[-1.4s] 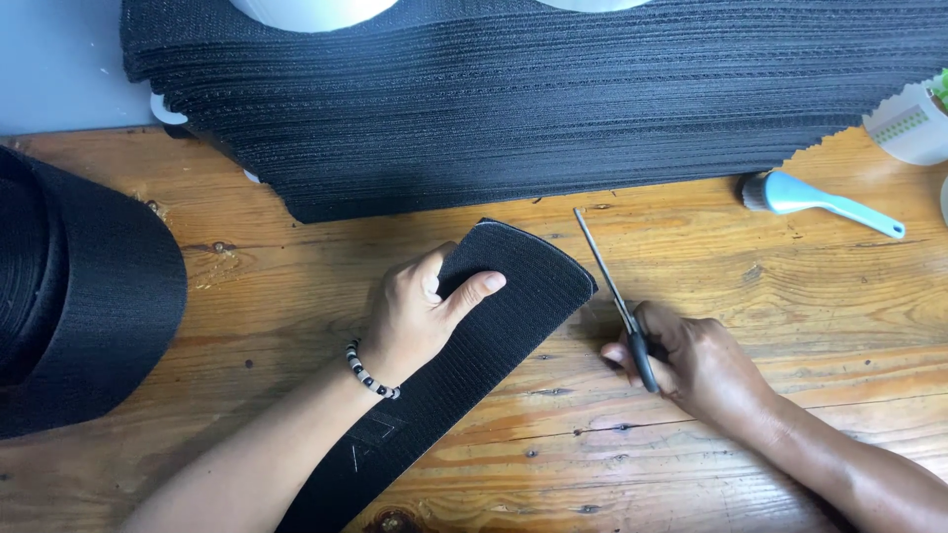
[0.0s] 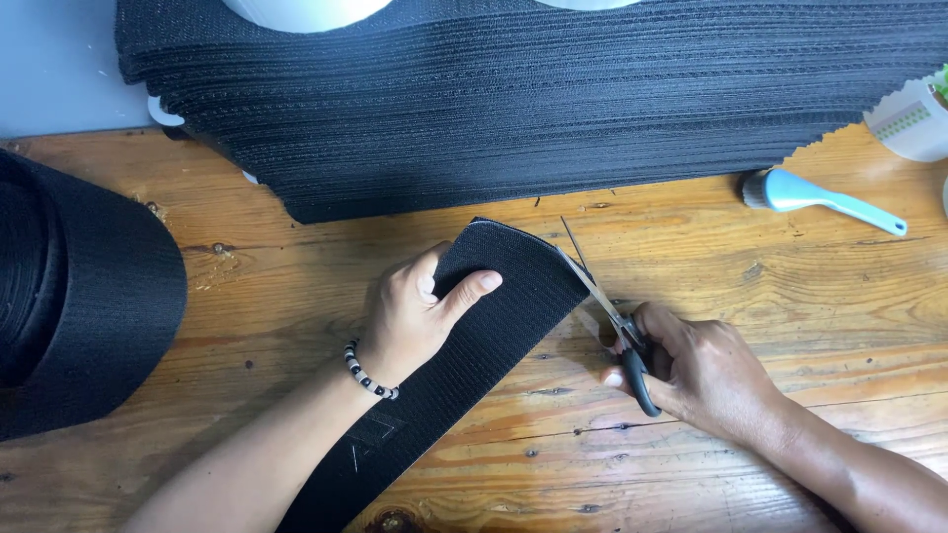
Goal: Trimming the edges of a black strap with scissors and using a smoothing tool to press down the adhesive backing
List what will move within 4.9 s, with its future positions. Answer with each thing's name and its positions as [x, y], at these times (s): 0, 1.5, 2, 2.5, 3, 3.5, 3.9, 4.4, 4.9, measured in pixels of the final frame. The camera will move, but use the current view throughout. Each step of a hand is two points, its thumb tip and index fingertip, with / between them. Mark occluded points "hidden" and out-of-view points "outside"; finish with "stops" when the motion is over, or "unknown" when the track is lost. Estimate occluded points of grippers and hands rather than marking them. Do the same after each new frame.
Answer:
right hand: [608, 382]/[629, 352] [607, 377]/[631, 353] [607, 376]/[635, 353] [607, 375]/[644, 349] [609, 367]/[632, 350] [615, 356]/[636, 350] [619, 366]/[635, 360] [614, 390]/[635, 349] [615, 390]/[639, 344]

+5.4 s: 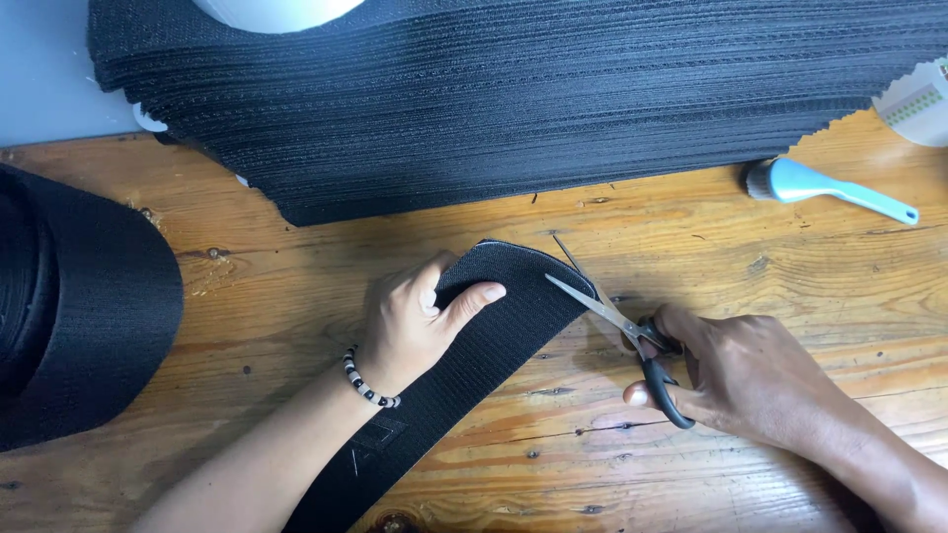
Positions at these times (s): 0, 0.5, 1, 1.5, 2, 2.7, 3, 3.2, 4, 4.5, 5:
left hand: [496, 291]/[465, 271] [498, 294]/[468, 265] [497, 293]/[467, 268] [499, 293]/[472, 262] [499, 294]/[471, 265] [499, 295]/[470, 263] [498, 295]/[471, 263] [505, 303]/[472, 271] [505, 303]/[472, 271] [512, 315]/[487, 279] [511, 312]/[486, 278]

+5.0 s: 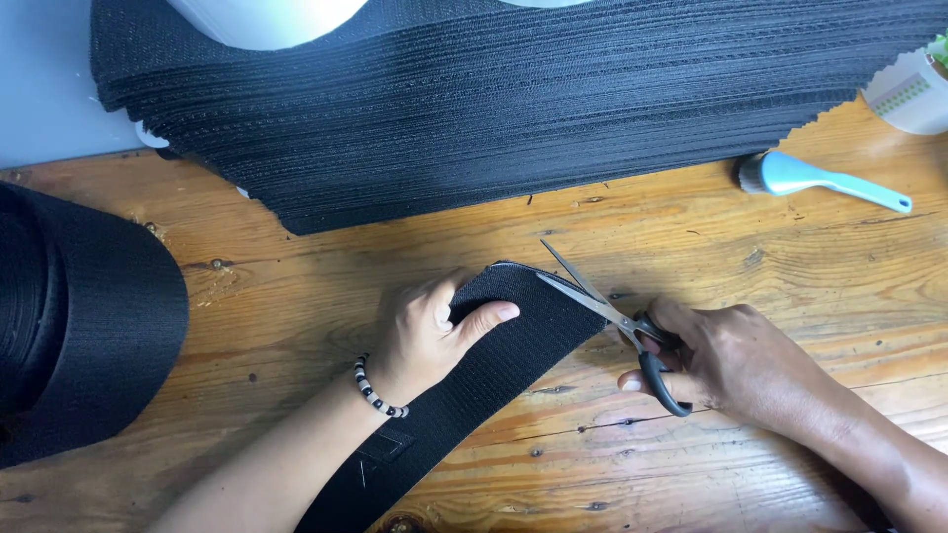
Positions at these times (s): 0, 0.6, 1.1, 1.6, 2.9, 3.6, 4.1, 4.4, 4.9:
black strap: [455, 392] [460, 399] [460, 399] [465, 405] [469, 410] [476, 419] stops
left hand: [510, 312]/[485, 279] [517, 325]/[493, 287] [515, 323]/[494, 280] [525, 333]/[502, 301] [534, 339]/[513, 303] [544, 349]/[536, 298] [541, 348]/[522, 306] [546, 353]/[529, 305] [548, 354]/[533, 305]
right hand: [629, 385]/[674, 354] [631, 391]/[671, 355] [631, 384]/[680, 357] [629, 394]/[666, 355] [628, 393]/[671, 359] [621, 403]/[665, 355] [624, 402]/[672, 360] [619, 408]/[661, 359] [621, 409]/[661, 364]

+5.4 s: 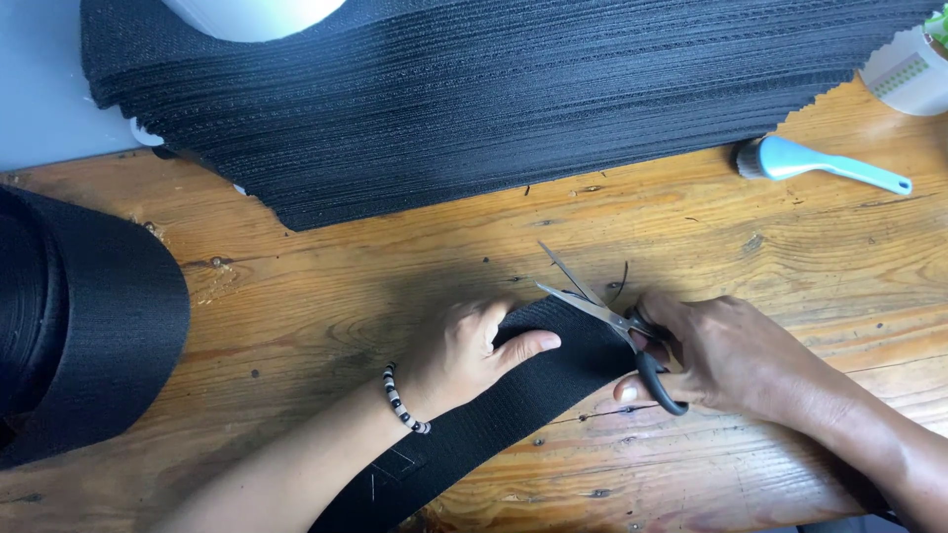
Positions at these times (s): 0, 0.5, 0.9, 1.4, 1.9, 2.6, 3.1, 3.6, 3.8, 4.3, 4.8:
left hand: [550, 344]/[536, 297] [549, 342]/[529, 300] [557, 346]/[536, 305] [554, 347]/[539, 298] [555, 347]/[530, 316] [555, 349]/[533, 308] [553, 348]/[535, 304] [554, 347]/[534, 307] [553, 347]/[534, 303] [558, 349]/[535, 315] [559, 349]/[521, 329]
right hand: [620, 400]/[664, 344] [620, 396]/[665, 347] [614, 399]/[654, 337] [616, 393]/[652, 340] [612, 385]/[657, 329] [611, 397]/[651, 335] [610, 402]/[647, 347] [610, 403]/[647, 344] [615, 385]/[639, 329] [611, 395]/[652, 339] [613, 392]/[653, 341]

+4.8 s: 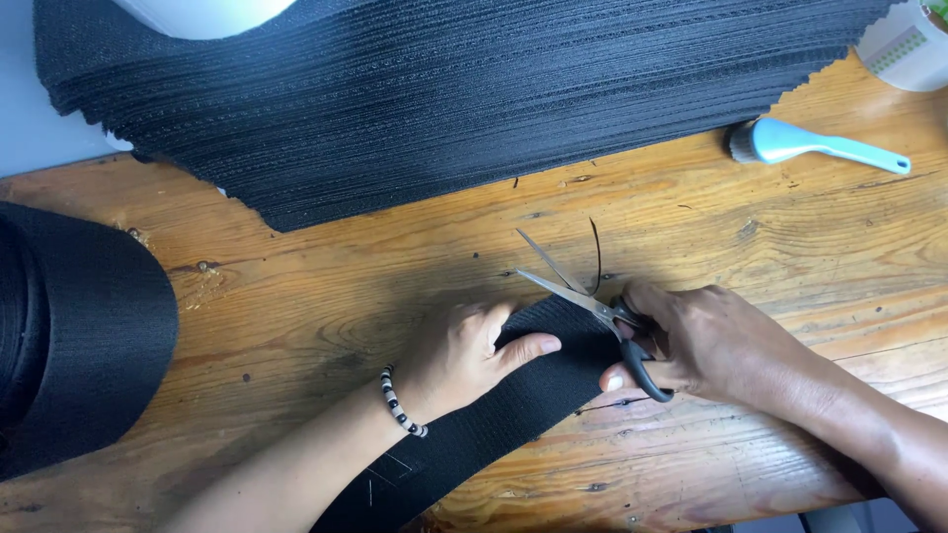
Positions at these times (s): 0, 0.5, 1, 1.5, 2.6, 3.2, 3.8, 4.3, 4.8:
black-handled scissors: [604, 312] [615, 305] [665, 283] [647, 311] [637, 304] [654, 294] [647, 309] stops
left hand: [550, 344]/[513, 324] [552, 347]/[528, 309] [551, 349]/[526, 316] [552, 348]/[513, 333] [555, 346]/[512, 334] [554, 348]/[513, 334] [553, 346]/[527, 321] [554, 345]/[526, 321] [552, 346]/[531, 315]
right hand: [608, 385]/[647, 331] [618, 367]/[654, 336] [693, 348]/[710, 326] [671, 385]/[695, 324] [669, 345]/[693, 309] [659, 346]/[697, 310] [669, 382]/[699, 321] stops

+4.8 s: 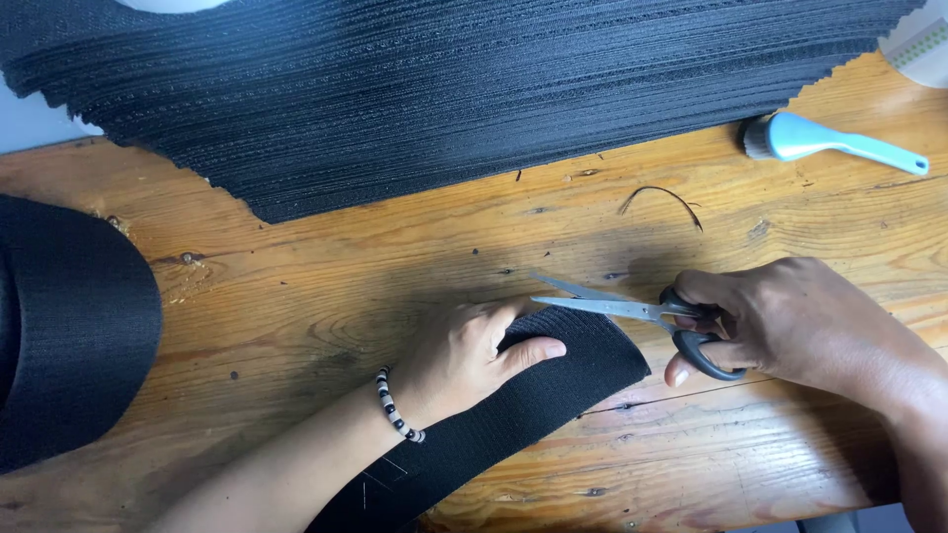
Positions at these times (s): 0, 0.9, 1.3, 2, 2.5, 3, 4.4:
black-handled scissors: [650, 311] [651, 310] [647, 310] [644, 309] [644, 306] [642, 308] [661, 284]
left hand: [557, 350]/[535, 316] [558, 349]/[539, 316] [556, 349]/[537, 315] [557, 349]/[539, 313] [559, 350]/[536, 318] [560, 350]/[508, 339] [561, 346]/[527, 324]
right hand: [671, 384]/[709, 326] [673, 381]/[711, 340] [666, 381]/[712, 339] [661, 372]/[704, 324] [660, 363]/[702, 321] [656, 374]/[695, 321] [676, 338]/[694, 298]

